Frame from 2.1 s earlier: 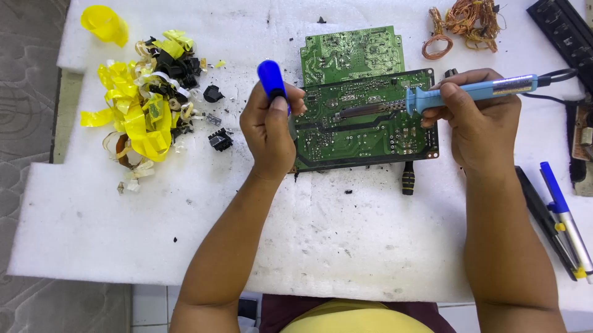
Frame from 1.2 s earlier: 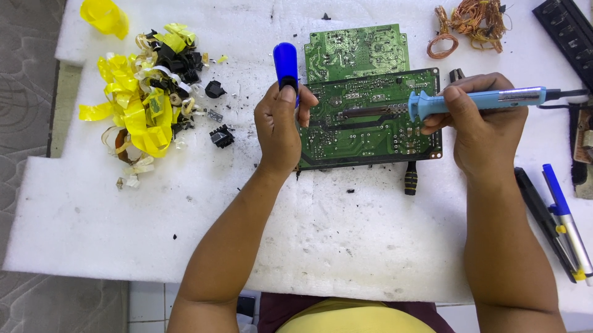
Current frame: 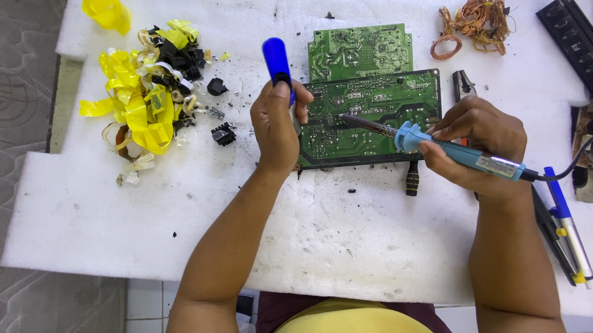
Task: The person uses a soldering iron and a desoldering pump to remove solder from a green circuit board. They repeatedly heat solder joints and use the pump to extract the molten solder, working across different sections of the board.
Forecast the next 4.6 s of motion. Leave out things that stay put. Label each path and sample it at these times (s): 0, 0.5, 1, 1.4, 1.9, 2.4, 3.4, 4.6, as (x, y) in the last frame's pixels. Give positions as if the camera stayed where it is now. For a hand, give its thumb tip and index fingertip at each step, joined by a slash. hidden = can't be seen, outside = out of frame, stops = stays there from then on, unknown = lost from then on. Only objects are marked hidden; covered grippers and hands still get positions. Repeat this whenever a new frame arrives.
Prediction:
light blue soldering iron: (434, 145) (433, 146) (434, 143) (452, 118) (447, 110) (446, 111) (445, 108) (451, 103)
blue and silver desoldering pump with black button: (282, 79) (261, 80) (258, 70) (259, 77) (267, 76) (267, 77) (271, 75) (270, 72)
left hand: (285, 86)/(307, 97) (280, 84)/(284, 73) (280, 74)/(279, 59) (283, 85)/(283, 69) (279, 84)/(289, 69) (281, 85)/(291, 70) (284, 82)/(291, 61) (269, 74)/(298, 71)
right hand: (415, 144)/(439, 140) (416, 150)/(439, 140) (420, 148)/(441, 138) (451, 105)/(464, 109) (449, 94)/(460, 99) (447, 94)/(459, 100) (452, 84)/(465, 92) (462, 79)/(472, 92)

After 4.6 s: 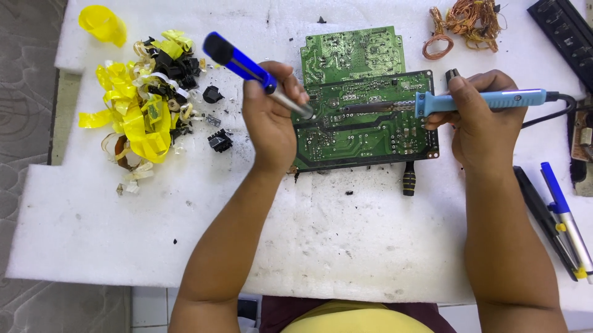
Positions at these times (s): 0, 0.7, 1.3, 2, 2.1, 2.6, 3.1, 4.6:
light blue soldering iron: (444, 103) (458, 99) (454, 100) (451, 102) (449, 103) (449, 101) stops
blue and silver desoldering pump with black button: (262, 79) (217, 92) (225, 88) (228, 85) (229, 86) (278, 33) (287, 54) (274, 65)
left hand: (262, 80)/(290, 77) (174, 72)/(236, 100) (206, 75)/(237, 60) (212, 76)/(245, 70) (218, 79)/(246, 72) (294, 28)/(300, 6) (306, 53)/(305, 33) (264, 48)/(287, 38)
right hand: (454, 79)/(465, 91) (469, 73)/(476, 88) (465, 73)/(470, 87) (459, 76)/(468, 92) (458, 75)/(464, 93) (453, 78)/(462, 90) (450, 82)/(460, 86) (460, 77)/(465, 85)

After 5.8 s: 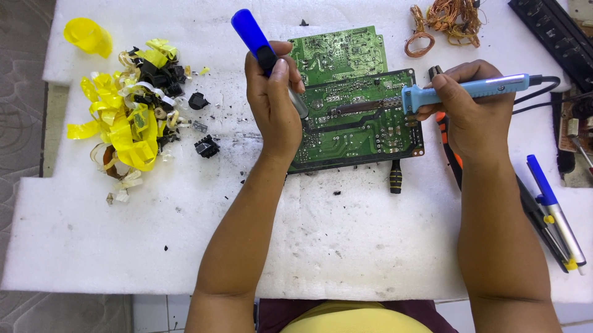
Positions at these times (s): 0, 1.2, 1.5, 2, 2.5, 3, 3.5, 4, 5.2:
light blue soldering iron: (431, 96) (427, 106) (426, 107) (427, 103) (448, 89) (437, 95) (434, 96) (435, 96) (429, 106)
blue and silver desoldering pump with black button: (271, 67) (277, 67) (277, 68) (279, 69) (303, 69) (250, 82) (243, 71) (244, 71) (268, 57)
left hand: (281, 65)/(291, 53) (291, 71)/(292, 51) (292, 71)/(292, 52) (294, 70)/(295, 52) (319, 73)/(319, 50) (212, 64)/(271, 93) (239, 67)/(230, 27) (235, 61)/(249, 48) (275, 52)/(288, 33)
right hand: (434, 76)/(442, 83) (419, 99)/(432, 98) (419, 103)/(429, 98) (424, 90)/(438, 92) (450, 69)/(459, 78) (436, 76)/(448, 81) (435, 77)/(444, 83) (435, 77)/(443, 81) (422, 102)/(431, 98)

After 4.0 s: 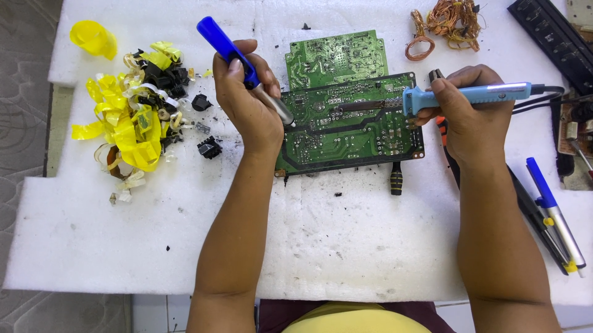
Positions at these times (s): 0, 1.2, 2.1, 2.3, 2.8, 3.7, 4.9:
light blue soldering iron: (435, 99) (429, 109) (460, 87) (450, 93) (427, 98) (422, 100) (415, 104)
blue and silver desoldering pump with black button: (247, 74) (272, 60) (309, 63) (301, 63) (249, 76) (248, 63) (259, 57)
left hand: (239, 64)/(253, 51) (278, 55)/(291, 37) (323, 70)/(325, 48) (315, 67)/(320, 47) (229, 50)/(263, 54) (250, 56)/(251, 34) (266, 55)/(264, 24)
right hand: (435, 81)/(443, 85) (422, 105)/(431, 101) (468, 69)/(478, 77) (453, 75)/(462, 82) (426, 84)/(435, 86) (422, 86)/(431, 88) (412, 95)/(422, 96)

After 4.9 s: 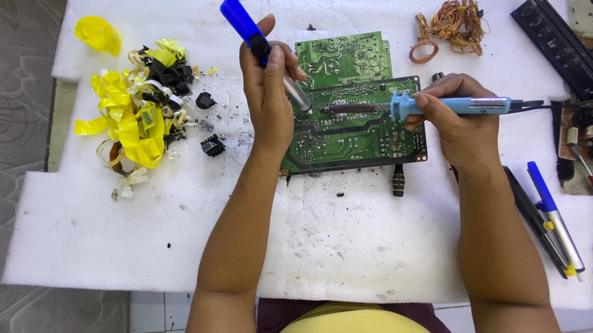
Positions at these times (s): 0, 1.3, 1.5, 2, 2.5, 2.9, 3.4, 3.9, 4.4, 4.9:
light blue soldering iron: (420, 106) (439, 101) (437, 100) (431, 101) (429, 102) (428, 102) (425, 105) (419, 116) (414, 124) (424, 109)
blue and silver desoldering pump with black button: (266, 56) (281, 61) (288, 59) (254, 79) (249, 69) (253, 72) (263, 73) (269, 70) stops
left hand: (273, 53)/(272, 23) (293, 61)/(286, 30) (300, 59)/(297, 31) (218, 59)/(275, 89) (243, 58)/(233, 27) (245, 62)/(265, 50) (260, 64)/(280, 57) (270, 65)/(290, 60) stops
right hand: (417, 97)/(427, 98) (438, 87)/(449, 90) (439, 85)/(448, 89) (432, 85)/(440, 90) (430, 86)/(438, 89) (429, 86)/(436, 90) (426, 84)/(436, 95) (412, 106)/(424, 108) (402, 119)/(417, 115) (421, 104)/(426, 101)

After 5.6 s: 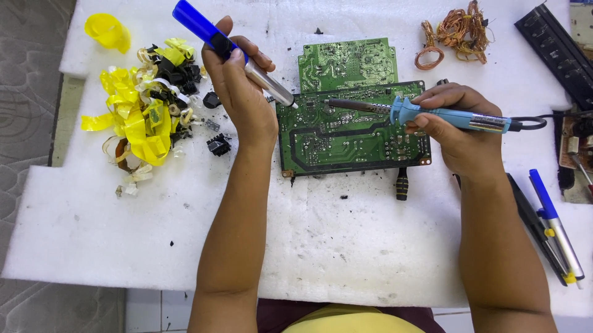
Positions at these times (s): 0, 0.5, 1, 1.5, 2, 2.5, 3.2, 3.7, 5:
light blue soldering iron: (420, 113) (422, 108) (451, 99) (475, 94) (479, 93) (473, 95) (488, 91) (480, 90) (472, 99)
blue and silver desoldering pump with black button: (235, 55) (246, 51) (272, 54) (298, 63) (299, 61) (300, 59) (301, 59) (300, 59) (290, 60)
left hand: (238, 56)/(230, 26) (253, 45)/(236, 17) (283, 52)/(262, 21) (313, 64)/(308, 41) (313, 62)/(309, 38) (313, 62)/(306, 37) (314, 61)/(305, 35) (314, 60)/(306, 35) (298, 63)/(300, 34)
right hand: (417, 121)/(425, 106) (420, 107)/(425, 97) (451, 86)/(453, 88) (479, 78)/(481, 82) (483, 77)/(483, 80) (475, 79)/(474, 85) (491, 76)/(496, 74) (483, 77)/(491, 71) (485, 95)/(491, 63)

